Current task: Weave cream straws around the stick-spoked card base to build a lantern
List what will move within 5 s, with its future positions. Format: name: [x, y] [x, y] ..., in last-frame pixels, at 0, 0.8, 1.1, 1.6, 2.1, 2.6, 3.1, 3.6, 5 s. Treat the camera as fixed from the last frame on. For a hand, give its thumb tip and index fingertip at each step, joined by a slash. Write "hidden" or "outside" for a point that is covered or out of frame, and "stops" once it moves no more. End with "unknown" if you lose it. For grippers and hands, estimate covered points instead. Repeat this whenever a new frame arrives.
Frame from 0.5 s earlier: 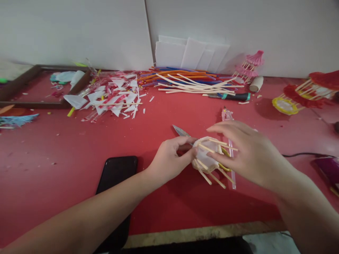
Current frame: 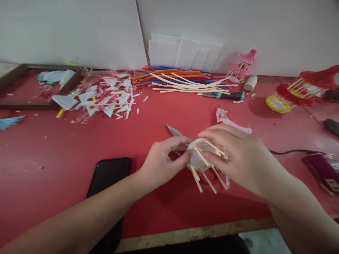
white card lantern base with cream spokes: [203, 155] [200, 157] [200, 157] [206, 163] [205, 158] [204, 156] [197, 135] [195, 133] [195, 137]
pink hot glue gun: [227, 121] [227, 121] [227, 121] [227, 121] [227, 121] [227, 121] [227, 121] [227, 124] [244, 120]
left hand: [193, 152]/[196, 145] [192, 153]/[194, 150] [193, 154]/[194, 149] [198, 160]/[195, 165] [202, 162]/[191, 162] [202, 162]/[190, 163] [187, 144]/[186, 144] [184, 142]/[188, 140] [184, 143]/[187, 141]
right hand: [206, 149]/[200, 140] [205, 146]/[198, 147] [205, 142]/[198, 142] [203, 153]/[199, 154] [202, 148]/[196, 145] [202, 146]/[198, 144] [245, 118]/[239, 111] [243, 132]/[234, 126] [202, 146]/[206, 148]

